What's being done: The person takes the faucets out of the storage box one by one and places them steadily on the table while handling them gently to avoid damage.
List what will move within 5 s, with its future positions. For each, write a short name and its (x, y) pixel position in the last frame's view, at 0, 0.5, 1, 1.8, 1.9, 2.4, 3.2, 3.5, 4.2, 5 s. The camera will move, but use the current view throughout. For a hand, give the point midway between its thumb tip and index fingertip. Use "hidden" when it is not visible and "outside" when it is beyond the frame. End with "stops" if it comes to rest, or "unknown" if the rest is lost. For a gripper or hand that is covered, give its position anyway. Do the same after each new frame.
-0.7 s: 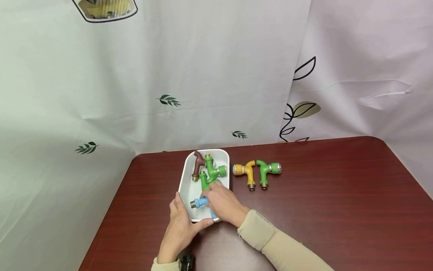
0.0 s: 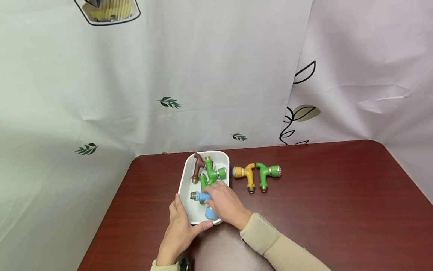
blue faucet: (206, 199) (208, 195) (209, 193) (230, 188) (233, 187) (247, 184) (279, 179) (284, 180) (286, 181) (287, 182)
right hand: (199, 199) (200, 193) (203, 190) (227, 183) (230, 183) (246, 178) (279, 172) (286, 174) (288, 177) (289, 179)

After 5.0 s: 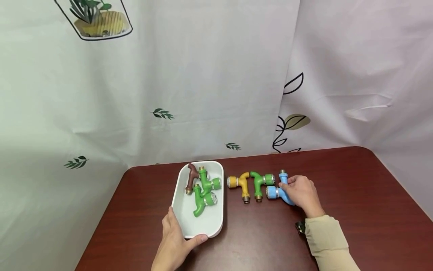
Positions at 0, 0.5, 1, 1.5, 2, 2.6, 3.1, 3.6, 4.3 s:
right hand: (283, 187) (285, 186) (286, 184) (287, 184) (289, 183) (288, 180) (285, 178) (275, 176) (252, 176)

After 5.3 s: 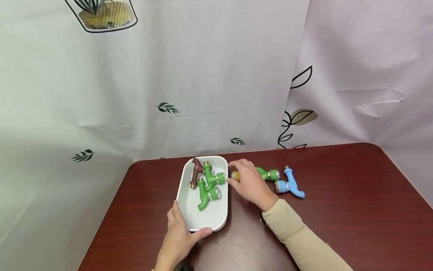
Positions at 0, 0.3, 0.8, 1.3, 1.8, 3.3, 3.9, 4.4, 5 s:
right hand: (225, 174) (219, 174) (209, 176) (208, 177) (210, 178) (212, 182) (211, 183) stops

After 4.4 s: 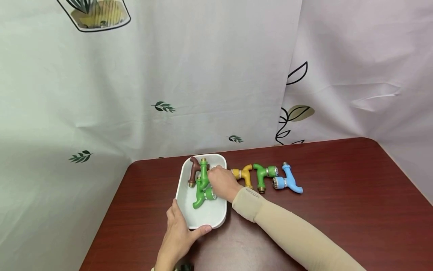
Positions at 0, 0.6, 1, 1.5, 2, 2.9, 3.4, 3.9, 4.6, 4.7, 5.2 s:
green faucet: (205, 175) (205, 175) (205, 174) (207, 177) (211, 181) (223, 193) (233, 198) (236, 205) stops
right hand: (209, 184) (207, 184) (207, 181) (210, 183) (213, 187) (224, 197) (235, 203) (241, 211) (243, 214) stops

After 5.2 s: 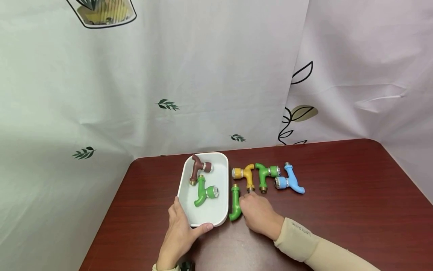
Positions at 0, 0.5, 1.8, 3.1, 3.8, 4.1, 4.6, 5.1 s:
green faucet: (236, 205) (236, 206) (234, 206) (236, 194) stops
right hand: (244, 214) (243, 214) (240, 210) (220, 191) (205, 196) stops

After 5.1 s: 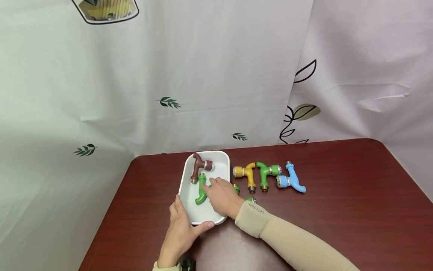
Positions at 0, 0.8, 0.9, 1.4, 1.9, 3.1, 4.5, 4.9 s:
green faucet: (202, 190) (202, 192) (202, 192) (203, 193) (202, 195) (203, 193) (209, 194) (215, 195)
right hand: (203, 194) (205, 196) (204, 196) (206, 199) (208, 202) (211, 200) (212, 199) (219, 200)

